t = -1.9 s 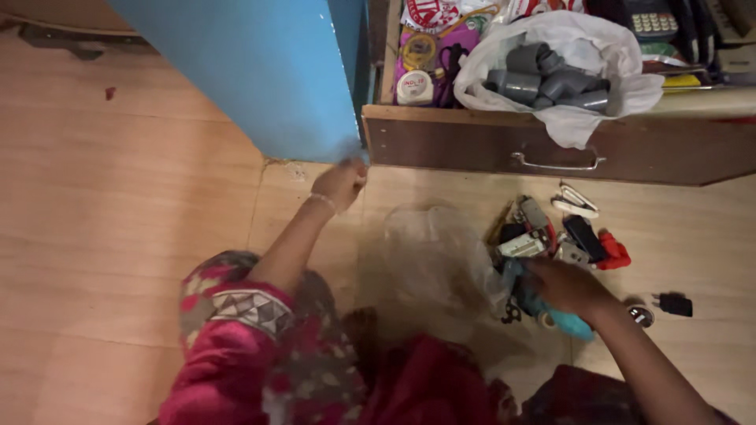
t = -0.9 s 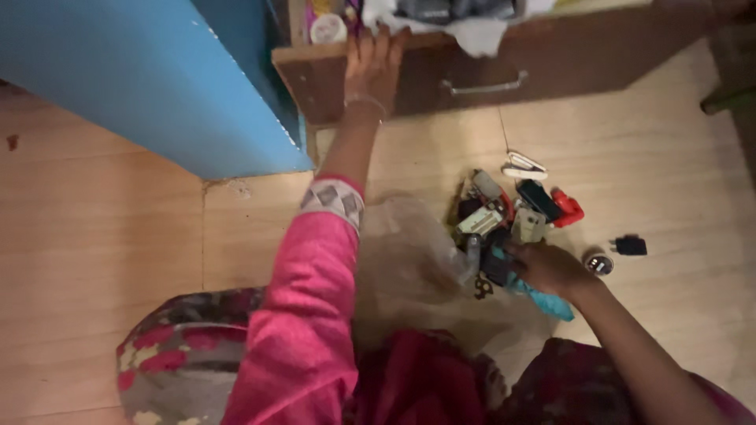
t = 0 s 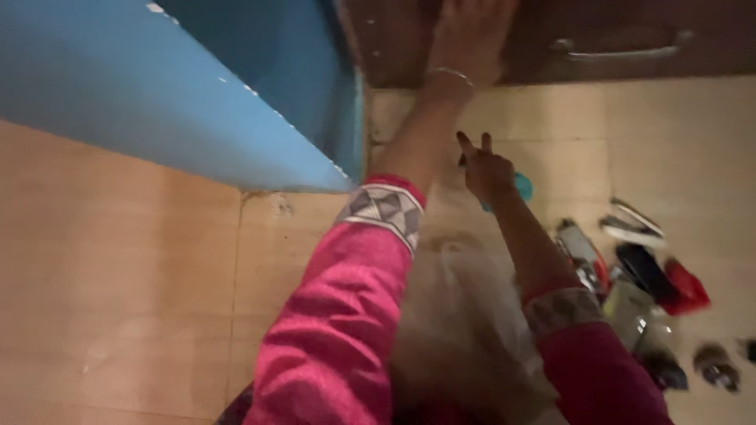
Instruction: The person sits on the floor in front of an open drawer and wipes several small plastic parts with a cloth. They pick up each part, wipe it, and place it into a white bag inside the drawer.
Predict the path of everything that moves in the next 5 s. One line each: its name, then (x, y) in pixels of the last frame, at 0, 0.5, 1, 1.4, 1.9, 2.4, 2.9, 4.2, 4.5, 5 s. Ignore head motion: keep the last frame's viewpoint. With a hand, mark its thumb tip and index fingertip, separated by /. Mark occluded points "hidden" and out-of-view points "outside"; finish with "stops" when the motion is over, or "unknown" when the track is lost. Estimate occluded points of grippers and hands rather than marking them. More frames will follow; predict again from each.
teal cloth: (517, 188) (503, 168) (528, 265) (581, 314) outside outside (671, 365) (608, 269) (751, 236) (596, 273)
white plastic pipe fitting: hidden hidden (484, 216) (510, 248) (626, 325) (623, 355) (600, 270) (607, 183) (575, 196) (598, 190)
brown wooden drawer with metal handle: (591, 29) (573, 41) (648, 35) (659, 113) (629, 113) (690, 122) stops
left hand: (495, 57)/outside (531, 51)/outside (512, 117)/(504, 26) (504, 194)/(504, 116) (475, 197)/(494, 111) (574, 353)/(706, 297) (615, 327)/(614, 268) (583, 210)/(611, 165) (552, 215)/(593, 164) (567, 182)/(593, 158)
right hand: (470, 168)/(467, 139) (453, 144)/(457, 130) (476, 228)/(471, 209) (502, 274)/(496, 243) (671, 381)/(607, 327) (654, 404)/(669, 344) (683, 324)/(684, 286) (585, 213)/(576, 192) (615, 230)/(607, 204) (569, 229)/(561, 182)

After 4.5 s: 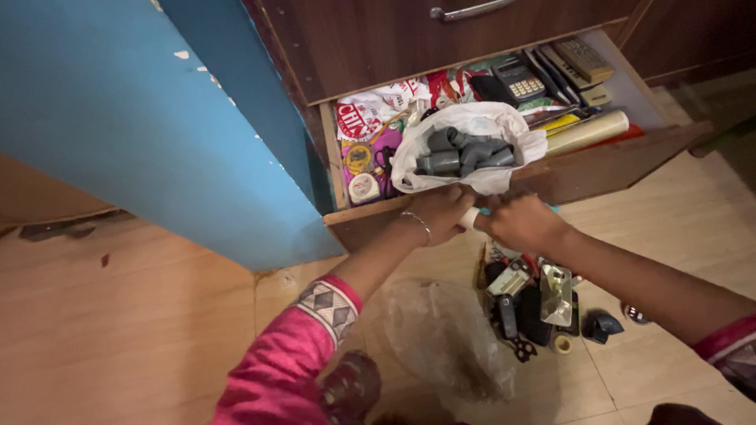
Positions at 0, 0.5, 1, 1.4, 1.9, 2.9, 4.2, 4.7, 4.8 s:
teal cloth: (550, 210) (504, 259) (503, 262) (576, 230) (535, 262) (511, 238) (515, 247) (526, 268) (528, 268)
white plastic pipe fitting: (469, 217) (477, 211) (484, 211) (495, 231) (518, 211) (486, 192) (482, 183) (484, 234) (484, 233)
left hand: (463, 231)/(469, 199) (462, 211)/(467, 196) (467, 211)/(484, 197) (484, 240)/(506, 214) (506, 220)/(519, 199) (468, 200)/(487, 174) (506, 190)/(487, 172) (480, 255)/(493, 222) (485, 257)/(487, 230)
right hand: (496, 229)/(487, 218) (478, 238)/(465, 216) (482, 237)/(470, 217) (522, 244)/(510, 237) (515, 230)/(504, 220) (490, 214)/(477, 202) (492, 217)/(481, 216) (492, 252)/(498, 242) (493, 249)/(493, 240)

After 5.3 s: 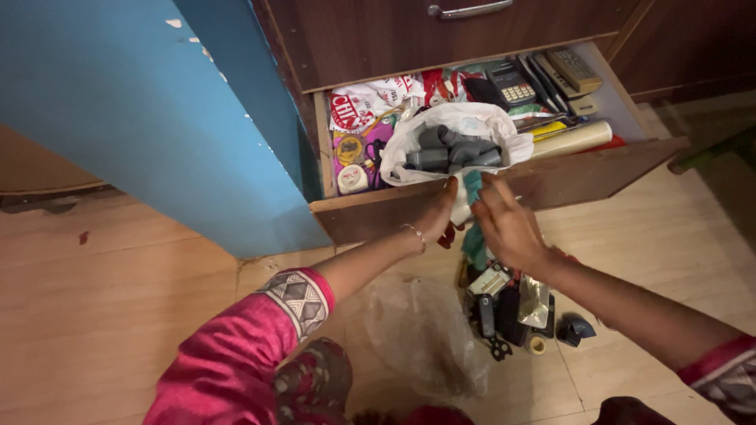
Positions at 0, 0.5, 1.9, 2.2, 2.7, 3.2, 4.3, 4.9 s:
teal cloth: (475, 230) (463, 202) (470, 204) (482, 235) (521, 252) (498, 240) (482, 220) (469, 212)
white plastic pipe fitting: (461, 201) hidden hidden hidden (487, 215) (476, 195) (450, 180) (460, 185)
left hand: (453, 180)/(467, 209) (450, 168)/(472, 183) (466, 186)/(465, 190) (478, 186)/(474, 194) (490, 247)/(486, 198) (477, 221)/(474, 194) (459, 169)/(438, 179) (466, 179)/(453, 190)
right hand: (477, 208)/(475, 191) (468, 222)/(469, 191) (477, 222)/(469, 195) (466, 229)/(473, 199) (487, 215)/(479, 219) (501, 184)/(485, 198) (489, 199)/(489, 186) (477, 222)/(474, 204)

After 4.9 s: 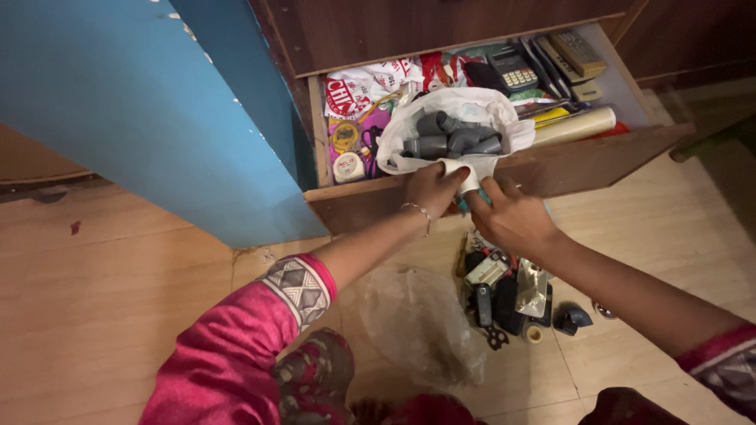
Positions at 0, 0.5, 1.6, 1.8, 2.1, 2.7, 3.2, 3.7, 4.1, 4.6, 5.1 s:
teal cloth: (470, 202) (504, 221) (485, 226) (483, 217) (490, 251) (482, 215) (504, 248) (514, 246) (536, 257) (649, 283) (642, 361)
white plastic pipe fitting: (461, 175) (478, 171) (458, 193) (464, 199) (461, 197) (455, 195) (431, 140) (420, 119) (416, 124) stops
left hand: (467, 169)/(454, 180) (472, 195)/(471, 185) (467, 209)/(457, 174) (453, 208)/(472, 186) (462, 211)/(491, 189) (469, 204)/(459, 184) (438, 143)/(419, 128) (431, 154)/(426, 134) (436, 168)/(424, 166) (432, 193)/(440, 156) (475, 314)/(468, 302)
right hand: (478, 212)/(475, 194) (497, 169)/(484, 176) (476, 204)/(472, 191) (475, 227)/(471, 206) (475, 218)/(466, 216) (476, 217)/(480, 196) (485, 231)/(482, 222) (502, 234)/(505, 221) (530, 251)/(521, 232) (626, 257)/(621, 255) (651, 339)/(643, 333)

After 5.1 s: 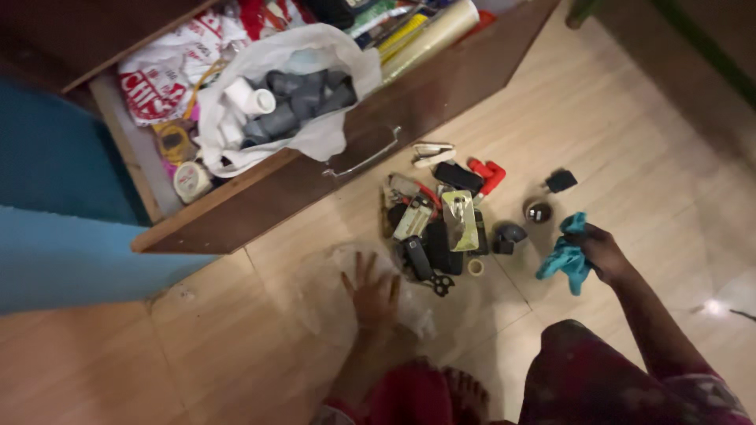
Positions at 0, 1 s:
teal cloth: (567, 256) (553, 295)
left hand: (399, 276)/(388, 268) (495, 191)/(506, 164)
right hand: (570, 233)/(563, 230) (526, 263)/(531, 258)

